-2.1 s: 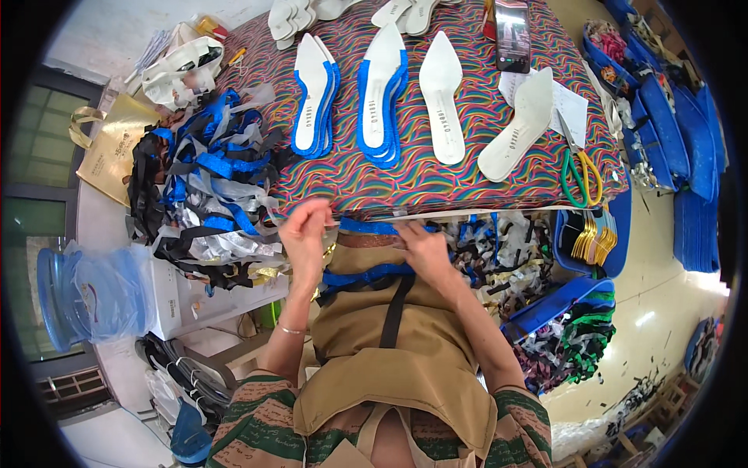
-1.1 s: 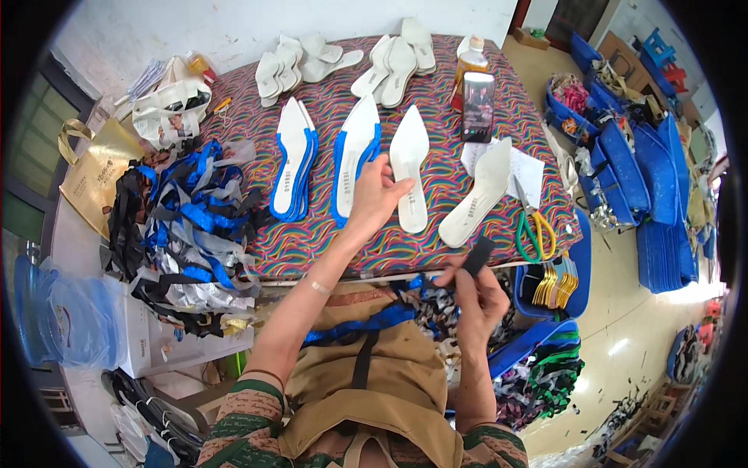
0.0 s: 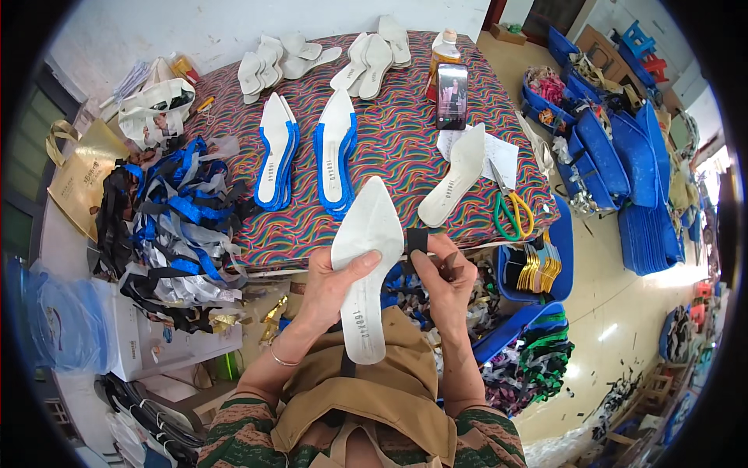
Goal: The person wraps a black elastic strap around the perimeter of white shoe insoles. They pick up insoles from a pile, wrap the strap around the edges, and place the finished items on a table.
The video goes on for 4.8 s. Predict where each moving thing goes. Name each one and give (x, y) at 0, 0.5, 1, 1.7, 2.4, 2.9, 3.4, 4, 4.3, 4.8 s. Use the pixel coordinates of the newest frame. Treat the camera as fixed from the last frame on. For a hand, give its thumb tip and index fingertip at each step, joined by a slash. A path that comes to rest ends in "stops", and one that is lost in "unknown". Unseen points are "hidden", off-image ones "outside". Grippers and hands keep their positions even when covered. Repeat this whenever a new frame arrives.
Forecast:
white pointed insole: (366, 267) (368, 273) (367, 257) (378, 250) (360, 234) (372, 255) (373, 249) (278, 186) (254, 185) (263, 172)
black and blue strap: (417, 241) (412, 258) (402, 243) (403, 246) (390, 250) (389, 264) (389, 259) (363, 273) (387, 269) (352, 260)
small metal thread snips: (448, 269) hidden hidden hidden hidden (431, 265) (423, 266) hidden hidden hidden
left hand: (375, 256)/(381, 249) (378, 262)/(384, 253) (379, 246)/(382, 230) (380, 239)/(387, 223) (357, 248)/(381, 262) (381, 282)/(392, 260) (381, 280)/(393, 260) (308, 207)/(313, 185) (276, 187)/(281, 167) (287, 169)/(294, 148)
right hand: (416, 258)/(414, 242) (422, 269)/(419, 259) (397, 259)/(394, 250) (391, 267)/(396, 285) (398, 266)/(389, 266) (392, 253)/(388, 256) (388, 257)/(383, 241) (384, 295)/(384, 283) (449, 303)/(448, 293) (367, 278)/(366, 264)

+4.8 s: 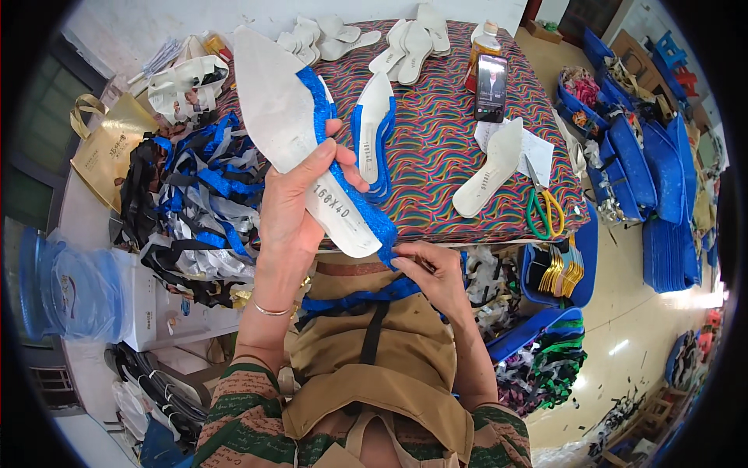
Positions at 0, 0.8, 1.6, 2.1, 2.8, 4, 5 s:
white pointed insole: (302, 146) (355, 164) (300, 178) (299, 191) (360, 244) (352, 265) (345, 259)
black and blue strap: (385, 243) (402, 241) (398, 260) (408, 262) (438, 243) (380, 241) (378, 248)
small metal thread snips: hidden hidden (406, 325) (430, 298) (465, 272) (395, 289) (411, 285)
left hand: (328, 144)/(336, 124) (385, 182)/(390, 167) (321, 168)/(336, 158) (302, 173)/(317, 175) (382, 309)/(392, 272) (366, 193)/(383, 209) (337, 167)/(358, 185)
right hand: (398, 263)/(398, 248) (413, 266)/(424, 234) (408, 291)/(412, 268) (401, 275)/(406, 261) (436, 254)/(439, 246) (393, 273)/(384, 246) (383, 268)/(382, 258)

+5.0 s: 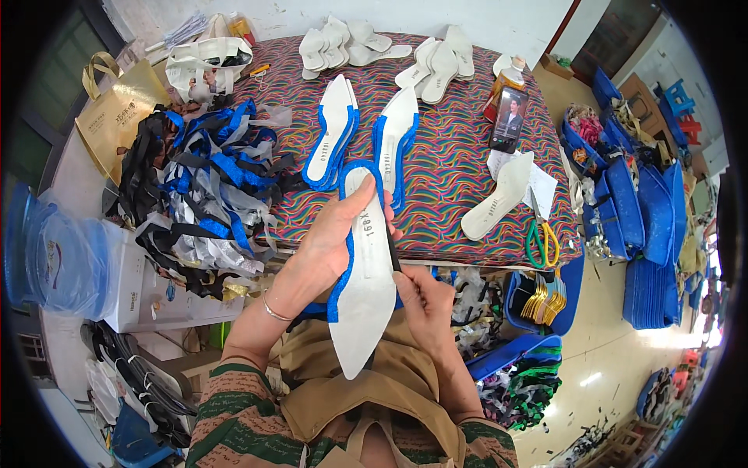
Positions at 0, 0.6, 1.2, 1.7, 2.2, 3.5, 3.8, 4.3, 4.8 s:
white pointed insole: (365, 267) (354, 241) (367, 263) (340, 222) (292, 179) (212, 104) (211, 124) (345, 190) (351, 213)
black and blue strap: (394, 260) (390, 238) (395, 260) (389, 257) (401, 241) (403, 218) (457, 184) (455, 168) (464, 183)
small metal thread snips: (422, 298) (414, 287) (431, 247) (421, 276) hidden (512, 309) (609, 272) (534, 251) (396, 218)
left hand: (370, 175)/(387, 197) (376, 228)/(394, 232) (404, 276)/(404, 259) (379, 224)/(382, 220) (306, 139)/(309, 138) (220, 74)/(226, 75) (221, 96)/(227, 98) (347, 165)/(355, 161) (348, 175)/(354, 177)
right hand: (397, 280)/(397, 270) (395, 272)/(397, 242) (390, 252)/(389, 245) (394, 282)/(386, 257) (459, 295)/(458, 288) (499, 306)/(500, 299) (597, 261)/(601, 249) (493, 192)/(490, 187) (406, 221)/(395, 221)

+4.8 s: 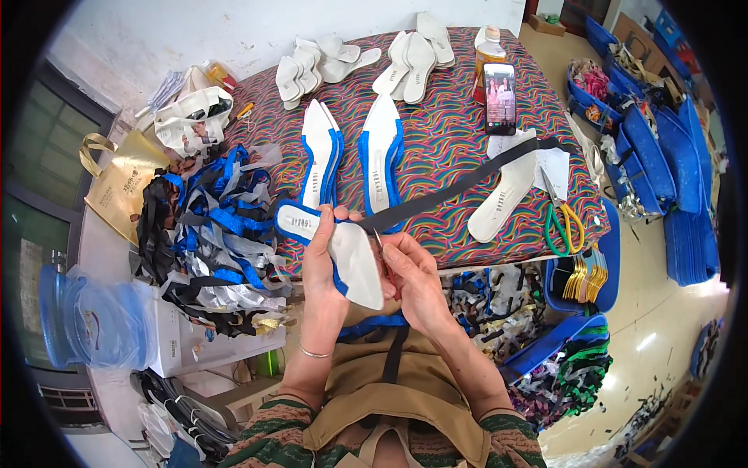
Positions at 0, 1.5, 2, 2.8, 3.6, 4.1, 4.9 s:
white pointed insole: (337, 248) (353, 272) (376, 269) (406, 303) (415, 287) (383, 287) (377, 151)
black and blue strap: (450, 191) (465, 184) stops
small metal thread snips: (381, 246) hidden (439, 300) hidden (473, 228) (471, 223) (468, 216)
left hand: (326, 212)/(332, 211) (387, 268)/(395, 262) (412, 269)/(413, 259) (428, 319)/(430, 311) (411, 276)/(447, 287) (401, 267)/(415, 250) (397, 212)/(391, 191)
right hand: (391, 248)/(381, 248) (410, 289)/(429, 298) (415, 302)/(422, 301) (435, 255)/(438, 260) (445, 222)/(449, 242) (457, 224)/(452, 241) (466, 213)/(467, 202)

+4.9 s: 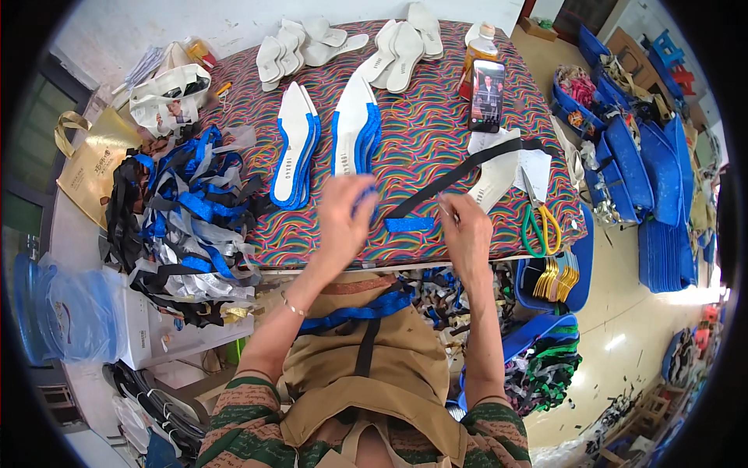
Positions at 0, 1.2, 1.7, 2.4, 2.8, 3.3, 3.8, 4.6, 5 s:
white pointed insole: (496, 175) (496, 175) (492, 179) (493, 201) (498, 194) (499, 197) (493, 202) (435, 162) (413, 174)
white pointed insole: hidden hidden hidden (522, 181) hidden hidden hidden (478, 146) (438, 128)
black and blue strap: (450, 179) (489, 259) (554, 259) (524, 226) (518, 244) (523, 189) (519, 236) (497, 205) (469, 182)
small metal thread snips: (448, 212) hidden (577, 238) (578, 208) (559, 212) (550, 203) (548, 224) (483, 133) hidden
left hand: (374, 203)/(370, 181) (485, 264)/(490, 284) (484, 207)/(470, 171) (474, 226)/(479, 175) (504, 214)/(531, 186) (500, 221)/(520, 214) (489, 218)/(493, 210) (461, 167)/(457, 158) (461, 259)/(466, 248)
right hand: (445, 209)/(447, 197) (500, 266)/(483, 250) (559, 255)/(556, 251) (548, 185)/(543, 182) (529, 185)/(522, 182) (528, 180)/(519, 182) (511, 217)/(517, 195) (461, 136)/(468, 135) (433, 96)/(441, 100)

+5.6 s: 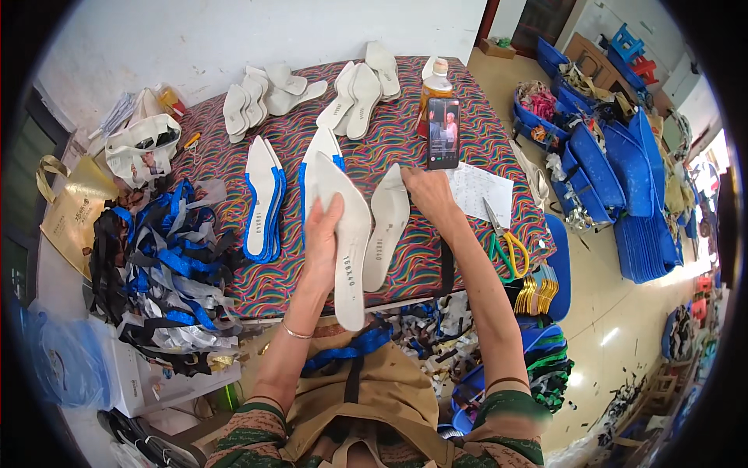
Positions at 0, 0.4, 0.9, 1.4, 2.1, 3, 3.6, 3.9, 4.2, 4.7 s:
white pointed insole: (348, 238) (361, 252) (344, 305) (344, 327) (344, 327) (352, 314) (360, 297) (341, 275) (341, 281) (376, 303)
white pointed insole: (387, 225) (375, 244) stops
black and blue strap: (446, 260) (439, 240) (400, 293) (385, 305) (388, 303) (389, 295) (391, 291) (379, 282) (373, 297) (403, 311)
left hand: (342, 197)/(351, 195) (373, 223)/(382, 218) (353, 279)/(363, 281) (359, 305)/(356, 282) (361, 307)/(358, 279) (363, 289)/(368, 270) (367, 272)/(373, 252) (366, 297)/(381, 288) (363, 297)/(380, 311) (406, 341)/(407, 335)
right hand: (413, 181)/(409, 177) (454, 175)/(453, 176) (399, 303)/(395, 293) (389, 311)/(386, 300) (389, 312)/(385, 303) (393, 302)/(390, 298) (384, 326)/(380, 318) (378, 324)/(377, 317) (396, 333)/(392, 323) (408, 298)/(407, 308)

